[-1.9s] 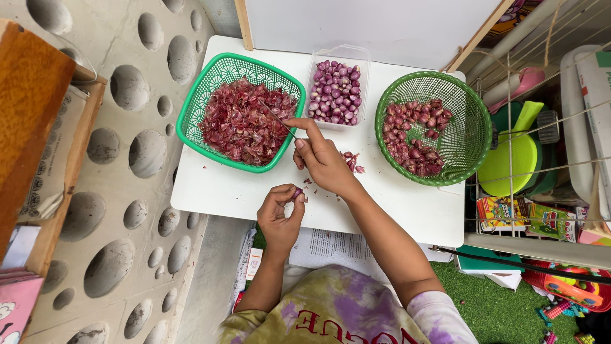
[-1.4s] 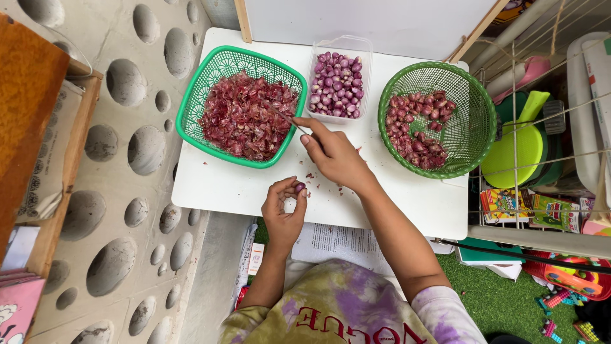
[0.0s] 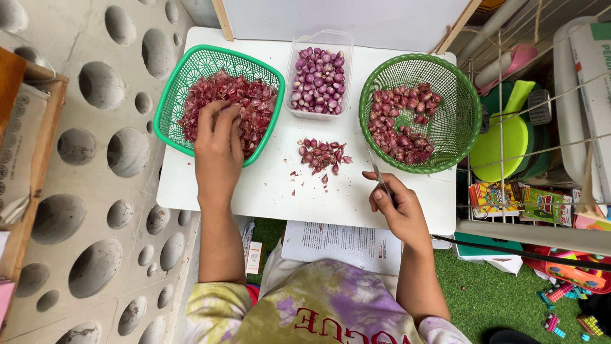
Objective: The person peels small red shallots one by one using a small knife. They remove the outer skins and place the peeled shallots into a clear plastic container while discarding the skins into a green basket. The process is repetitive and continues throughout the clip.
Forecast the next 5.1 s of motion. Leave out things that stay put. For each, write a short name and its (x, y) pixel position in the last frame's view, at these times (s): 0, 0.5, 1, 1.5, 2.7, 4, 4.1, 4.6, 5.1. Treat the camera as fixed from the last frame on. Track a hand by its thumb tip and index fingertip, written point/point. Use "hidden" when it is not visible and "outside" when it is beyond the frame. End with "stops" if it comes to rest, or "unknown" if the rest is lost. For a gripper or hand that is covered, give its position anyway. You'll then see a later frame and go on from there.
small paring knife: (380, 179) (388, 192) (380, 212) (379, 209) (359, 202) (354, 207) (353, 206) (361, 205) (366, 203)
left hand: (235, 121)/(237, 106) (299, 96)/(317, 73) (305, 154)/(303, 144) (305, 158)/(307, 148) (355, 201)/(352, 198) (347, 207)/(352, 196) (348, 207)/(352, 198) (351, 198)/(351, 194) (355, 206)/(355, 195)
right hand: (373, 192)/(366, 177) (381, 206)/(375, 190) (376, 224)/(368, 212) (382, 222)/(373, 201) (363, 213)/(365, 193) (358, 217)/(357, 201) (358, 217)/(358, 204) (369, 215)/(364, 208) (375, 212)/(367, 204)

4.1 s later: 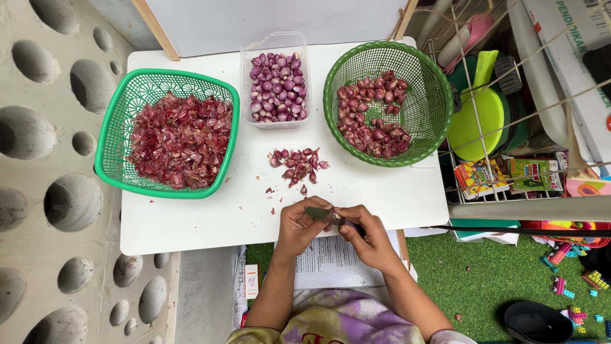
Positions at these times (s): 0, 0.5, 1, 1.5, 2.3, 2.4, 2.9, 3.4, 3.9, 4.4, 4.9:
small paring knife: (333, 217) (340, 214) (344, 212) (343, 214) (347, 210) (348, 207) (346, 189) (343, 205) stops
right hand: (339, 227)/(337, 213) (350, 224)/(343, 216) (355, 219)/(345, 212) (353, 224)/(343, 214) (359, 220)/(350, 211) (361, 218)/(351, 209) (360, 206)/(354, 188) (352, 221)/(344, 196) (345, 222)/(338, 203) (345, 218)/(342, 210) (346, 221)/(339, 205)

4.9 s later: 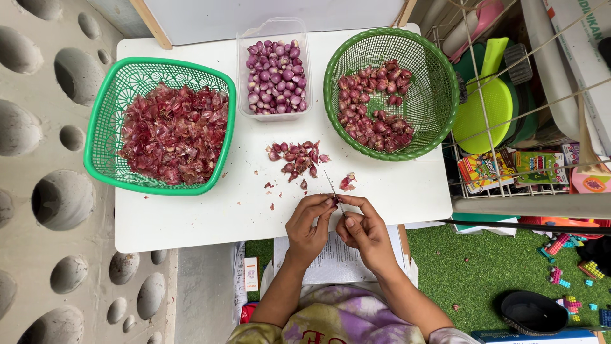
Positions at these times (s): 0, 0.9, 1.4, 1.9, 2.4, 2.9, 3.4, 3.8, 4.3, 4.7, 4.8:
small paring knife: (339, 203) (342, 200) (343, 195) (348, 196) (348, 200) (353, 180) (346, 184) (347, 192) (341, 205) stops
left hand: (331, 206)/(329, 203) (336, 209)/(335, 207) (336, 211)/(338, 208) (341, 210)/(337, 199) (337, 211)/(334, 204) (328, 203)/(329, 189) (330, 204)/(332, 189) (335, 211)/(329, 199) stops
right hand: (347, 218)/(339, 200) (353, 215)/(344, 203) (353, 205)/(349, 203) (362, 207)/(354, 204) (360, 209)/(353, 204) (367, 199)/(361, 187) (358, 199)/(350, 180) (359, 207)/(346, 185) (354, 220)/(342, 199) (352, 221)/(343, 195) (350, 222)/(343, 195)

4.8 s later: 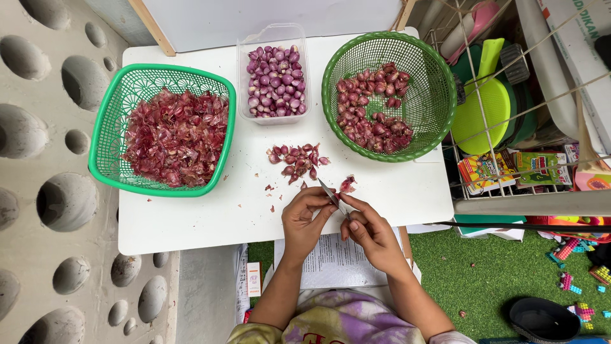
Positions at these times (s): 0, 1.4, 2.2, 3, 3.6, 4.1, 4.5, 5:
small paring knife: (340, 205) (343, 216) (346, 214) (344, 215) (351, 211) (349, 215) (348, 215) (346, 223)
small red shallot: (334, 199) (337, 208) (338, 206) (338, 207) (342, 209) (340, 210) stops
left hand: (333, 208)/(330, 202) (337, 218)/(334, 213) (338, 216)/(333, 211) (337, 215)/(335, 211) (340, 216)/(335, 212) (339, 219)/(335, 211) (337, 217)/(332, 208) (334, 216)/(327, 207)
right hand: (349, 223)/(342, 196) (353, 234)/(344, 209) (358, 230)/(346, 205) (355, 233)/(346, 207) (362, 226)/(351, 206) (358, 231)/(347, 207) (357, 231)/(347, 207) (354, 234)/(344, 205)

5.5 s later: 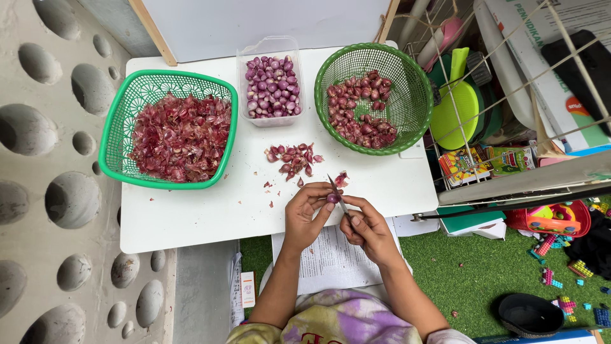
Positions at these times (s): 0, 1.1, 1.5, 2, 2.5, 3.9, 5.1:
small paring knife: (343, 204) (343, 211) (344, 209) (345, 207) (344, 206) (333, 172) (353, 170)
small red shallot: (332, 198) (335, 201) (334, 201) (334, 203) (334, 201) (207, 168) hidden
left hand: (332, 205)/(329, 192) (336, 208)/(325, 201) (337, 208)/(326, 200) (338, 207)/(327, 200) (337, 207)/(328, 199) (220, 171)/(198, 164) (345, 191)/(343, 168)
right hand: (353, 217)/(341, 198) (352, 226)/(341, 199) (354, 222)/(340, 200) (355, 217)/(340, 198) (354, 218)/(340, 199) (345, 184)/(332, 169) (355, 184)/(346, 176)

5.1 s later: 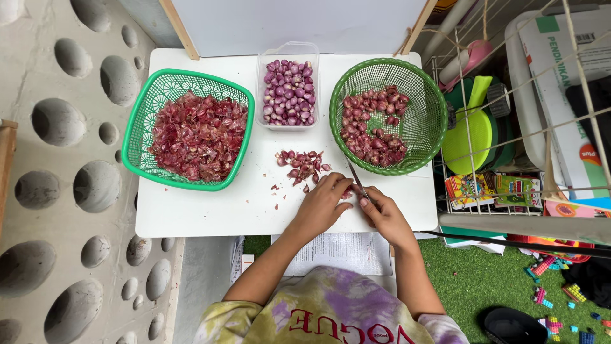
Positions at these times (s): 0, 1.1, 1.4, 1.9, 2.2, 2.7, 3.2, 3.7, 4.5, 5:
small paring knife: (360, 185) (369, 201) (364, 202) (357, 199) (351, 202) (341, 200) (338, 203) (343, 205) (345, 206) (330, 182)
small red shallot: hidden hidden hidden hidden (317, 193) (334, 195) (334, 195) (338, 200) (339, 205) (317, 216)
left hand: (349, 207)/(350, 184) (207, 141)/(202, 130) (273, 192)/(271, 181) (309, 196)/(311, 186) (318, 196)/(317, 190) (333, 199)/(329, 196) (331, 199)/(327, 197) (335, 202)/(329, 197) (334, 206)/(336, 200) (312, 215)/(318, 208)
right hand: (360, 200)/(352, 189) (363, 210)/(350, 199) (358, 211)/(346, 200) (353, 214)/(341, 201) (358, 211)/(340, 196) (345, 213)/(340, 191) (341, 212)/(339, 192) (348, 213)/(344, 199) (350, 214)/(344, 201) (336, 194)/(328, 178)

